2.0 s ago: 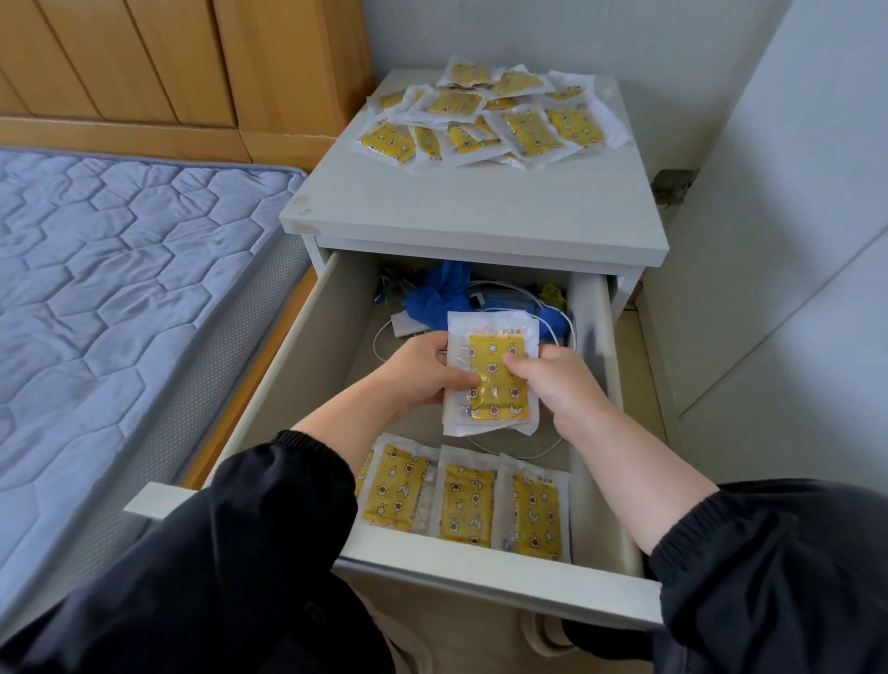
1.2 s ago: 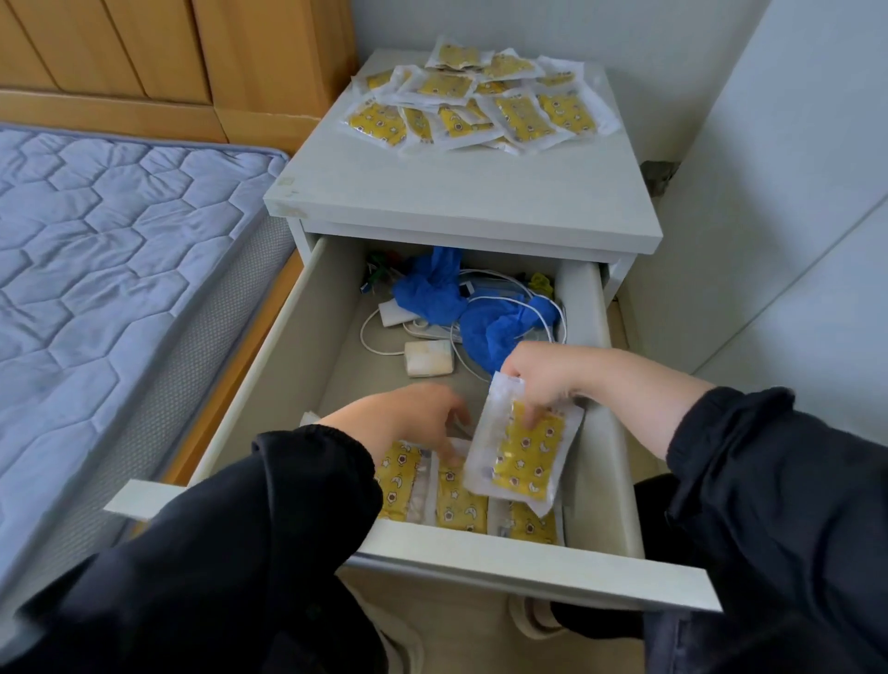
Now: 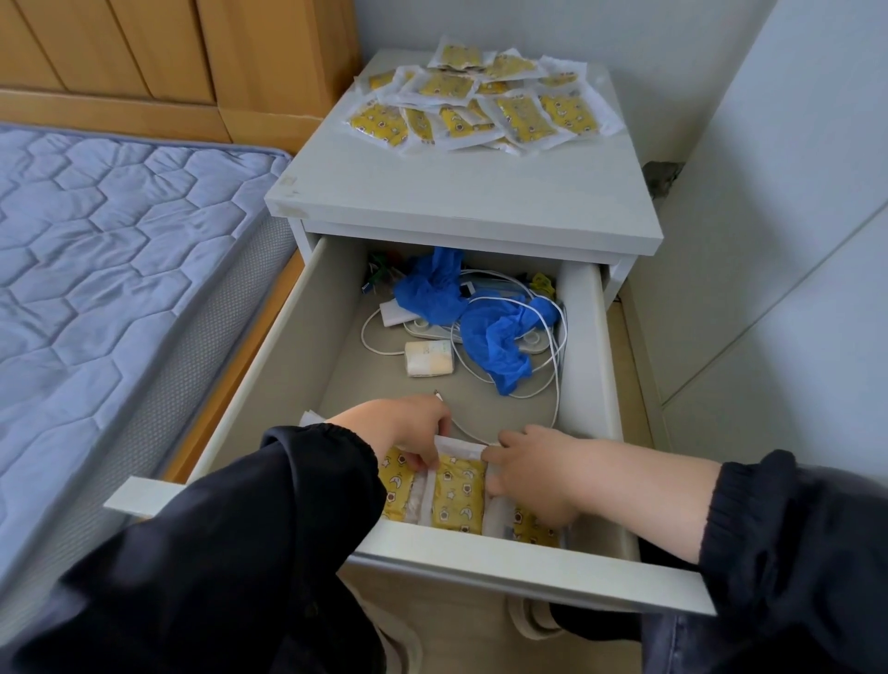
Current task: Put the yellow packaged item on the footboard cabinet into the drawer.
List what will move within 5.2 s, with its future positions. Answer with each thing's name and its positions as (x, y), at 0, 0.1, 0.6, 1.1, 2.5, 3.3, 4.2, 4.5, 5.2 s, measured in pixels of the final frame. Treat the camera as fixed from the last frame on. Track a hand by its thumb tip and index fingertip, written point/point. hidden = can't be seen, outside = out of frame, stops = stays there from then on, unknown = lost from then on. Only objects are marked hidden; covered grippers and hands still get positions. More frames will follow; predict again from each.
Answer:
bunch of yellow patterned packets: (465, 121) (465, 121) (465, 121) (465, 121) (465, 121) (461, 122) (459, 157) (461, 166) (478, 142)
left hand: (431, 461)/(441, 440) (436, 461)/(443, 440) (444, 444)/(450, 422) (456, 282)/(472, 279) (455, 108)/(430, 65) (438, 108)/(431, 88) (404, 91)/(365, 84) (403, 102)/(386, 70) (405, 92)/(386, 54)
right hand: (528, 494)/(489, 486) (521, 500)/(476, 490) (509, 482)/(473, 457) (529, 294)/(507, 274) (507, 101)/(533, 71) (494, 84)/(517, 68) (462, 130)/(479, 105) (470, 139)/(476, 91) (512, 101)/(508, 70)

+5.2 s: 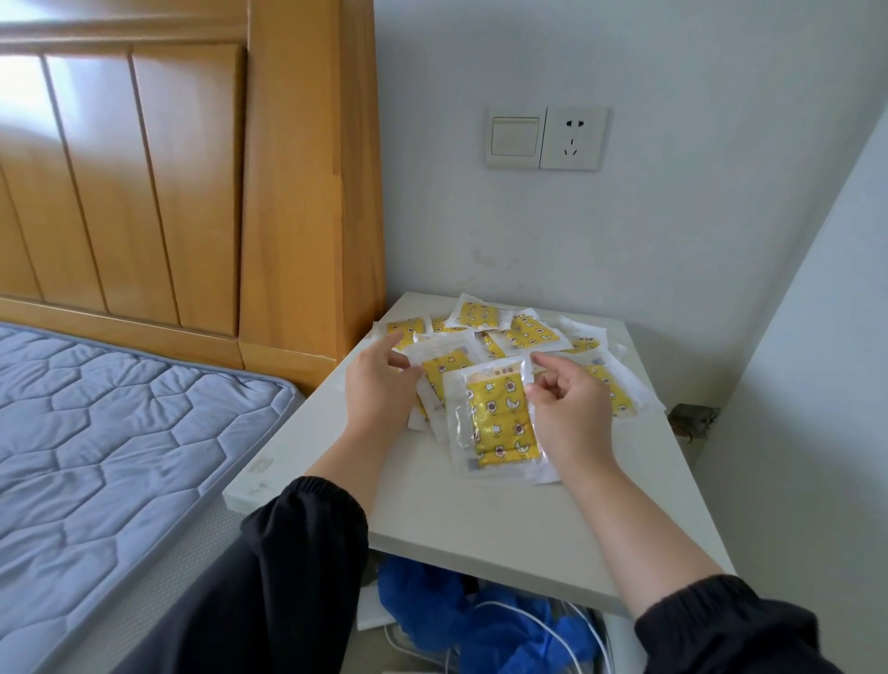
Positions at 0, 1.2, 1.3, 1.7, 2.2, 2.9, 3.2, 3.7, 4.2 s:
bunch of yellow patterned packets: (493, 413) (483, 391) (477, 385) (472, 381) (473, 379) (473, 382) (472, 383) (480, 402) (511, 466)
yellow patterned packet with white border: hidden (564, 391) (562, 390) (559, 388) (564, 380) (573, 388) (582, 393) (599, 408) (674, 485)
left hand: (417, 361)/(402, 325) (473, 393)/(467, 370) (467, 389)/(460, 368) (462, 386)/(454, 374) (468, 381)/(460, 365) (471, 385)/(461, 369) (470, 386)/(462, 369) (475, 404)/(458, 375) (506, 470)/(487, 450)
right hand: (531, 384)/(526, 354) (558, 388)/(593, 378) (540, 390)/(584, 377) (533, 402)/(569, 359) (563, 381)/(584, 372) (575, 384)/(598, 393) (573, 389)/(600, 394) (586, 397)/(623, 377) (623, 447)/(623, 445)

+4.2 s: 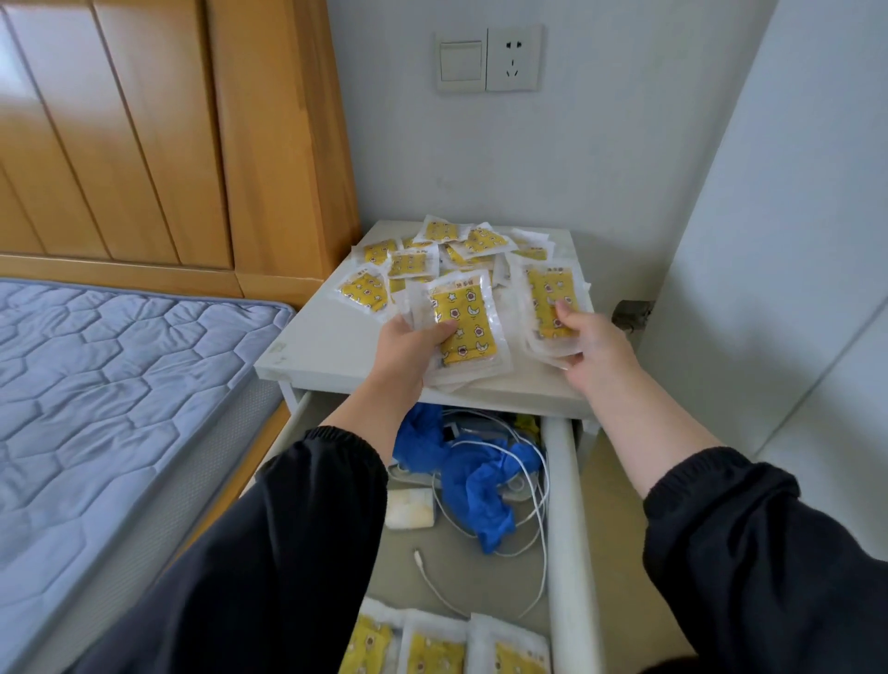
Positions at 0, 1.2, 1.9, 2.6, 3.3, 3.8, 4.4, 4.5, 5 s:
bunch of yellow patterned packets: (462, 324) (409, 475) (422, 498) (411, 485) (414, 481) (430, 484) (459, 507) (460, 509) (421, 603)
yellow patterned packet with white border: (552, 302) (456, 486) (479, 502) (488, 615) outside stops
left hand: (458, 325)/(445, 316) (427, 493)/(412, 475) (425, 498)/(420, 488) (382, 490)/(367, 486) (383, 487)/(366, 483) (396, 495)/(384, 480) (426, 556)/(448, 516) (426, 559)/(443, 517) (381, 606)/(397, 596)
right hand: (541, 303)/(546, 307) (472, 498)/(470, 469) (479, 482)/(486, 470) (470, 582)/(480, 562) (517, 636)/(517, 623) (478, 483)/(491, 481) (450, 496)/(456, 475) (447, 502)/(446, 466) (415, 597)/(421, 576)

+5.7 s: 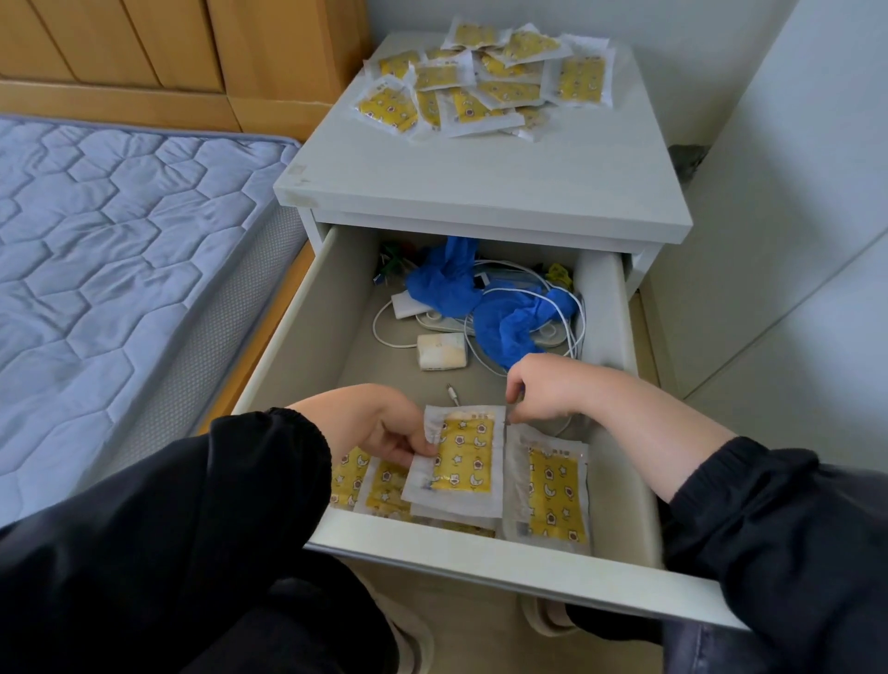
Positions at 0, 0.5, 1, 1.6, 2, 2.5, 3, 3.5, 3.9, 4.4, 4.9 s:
bunch of yellow patterned packets: (462, 456) (465, 482) (468, 481) (463, 472) (463, 472) (463, 472) hidden hidden hidden hidden hidden
yellow patterned packet with white border: (552, 493) (554, 495) (552, 507) (551, 468) (551, 468) (551, 468) hidden hidden hidden hidden hidden
bunch of yellow patterned packets: (438, 75) (438, 75) (438, 75) (438, 75) (438, 75) (438, 75) (438, 75) (465, 111) (471, 126) (483, 137) (519, 126)
left hand: (426, 455)/(438, 454) (440, 476)/(433, 465) (450, 498)/(411, 491) (466, 384)/(447, 378) (480, 189)/(483, 174) (470, 151)/(431, 100) (463, 127)/(427, 69) (459, 117)/(453, 94) (475, 141)/(468, 105) (472, 146)/(489, 129) (442, 71)/(481, 140)
right hand: (504, 416)/(506, 405) (539, 477)/(535, 441) (555, 516)/(524, 450) (505, 372)/(511, 358) (568, 189)/(555, 182) (557, 141)/(594, 108) (535, 137)/(570, 91) (527, 133)/(557, 84) (528, 166)/(517, 100) (547, 148)/(509, 103) (555, 132)/(545, 123)

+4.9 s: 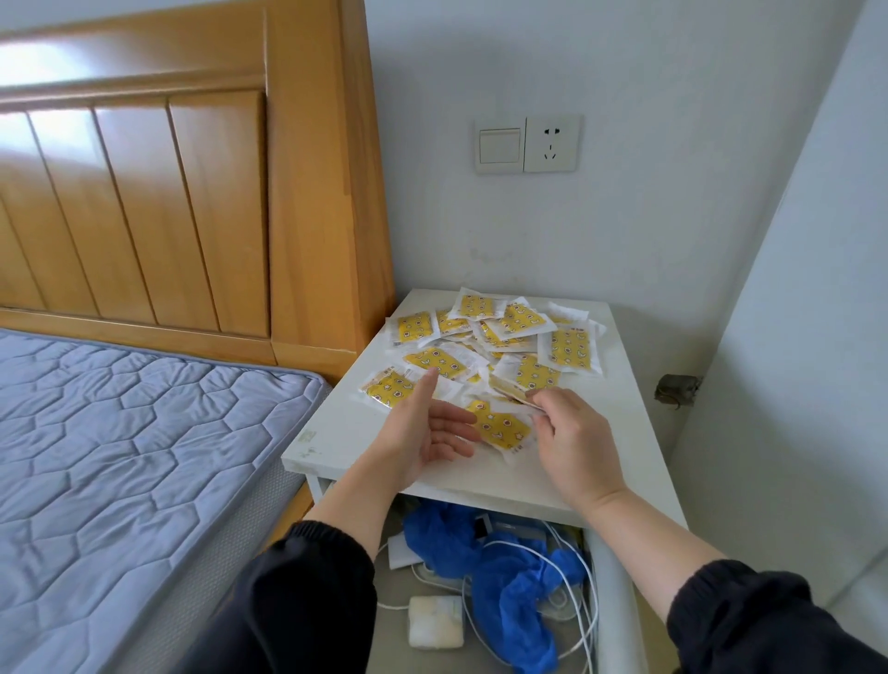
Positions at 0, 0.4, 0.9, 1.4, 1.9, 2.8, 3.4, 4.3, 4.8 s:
bunch of yellow patterned packets: (512, 392) (480, 404) (380, 378) (354, 374) (367, 373) (405, 379) (407, 379) (429, 399) (417, 551)
yellow patterned packet stack: (391, 389) (391, 389) (391, 389) (402, 395) (407, 383) (470, 428) (477, 434) (512, 417) (522, 612)
left hand: (439, 371)/(473, 425) (474, 392)/(477, 407) (378, 384)/(388, 373) (351, 380)/(358, 369) (360, 380)/(368, 371) (393, 383)/(395, 370) (393, 382)/(395, 369) (413, 403)/(415, 391) (399, 567)/(422, 546)
right hand: (542, 416)/(531, 409) (516, 432)/(508, 436) (499, 420)/(499, 379) (420, 385)/(443, 358) (434, 359)/(439, 366) (468, 428)/(507, 406) (475, 435)/(497, 412) (519, 411)/(531, 381) (539, 576)/(528, 553)

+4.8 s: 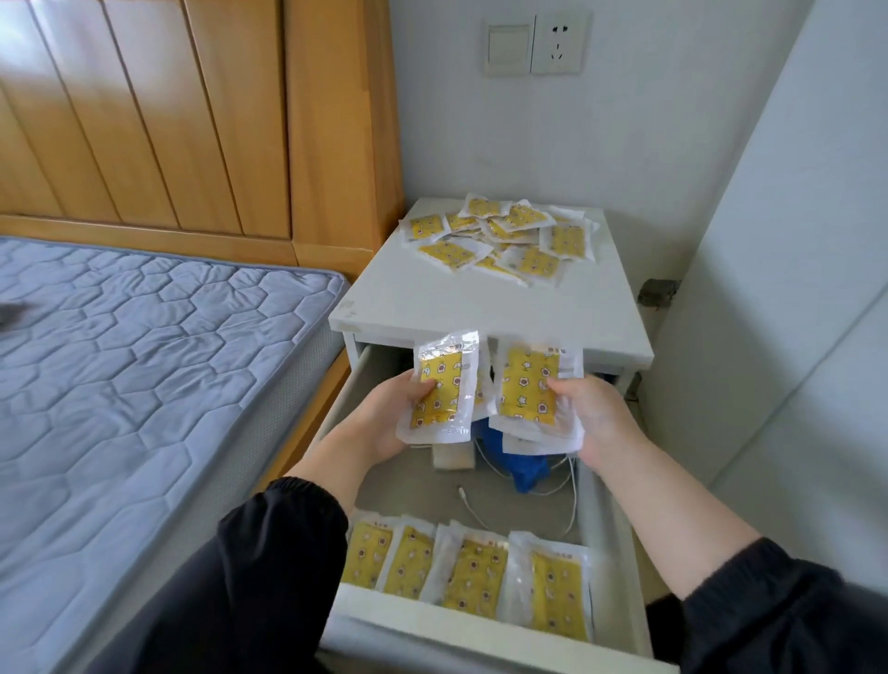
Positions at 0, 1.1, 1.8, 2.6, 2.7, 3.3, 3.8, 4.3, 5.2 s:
bunch of yellow patterned packets: (443, 388) (393, 413) (408, 437) (450, 466) (467, 448) (417, 560) (414, 566) stops
yellow patterned packet stack: (531, 388) (347, 538) (352, 544) stops
left hand: (434, 384)/(450, 374) (387, 402)/(387, 394) (404, 427)/(406, 419) (434, 441)/(435, 456) (411, 433)/(413, 453) (377, 541)/(383, 514) (381, 557)/(403, 505) (396, 568)/(412, 523) (407, 565)/(421, 522)
right hand: (540, 386)/(532, 376) (386, 555)/(382, 563) (480, 427)/(477, 420) (460, 450)/(460, 447) (481, 435)/(485, 428) (426, 542)/(429, 529) (415, 552)/(429, 530) (419, 557)/(441, 540) (452, 540)/(457, 535)

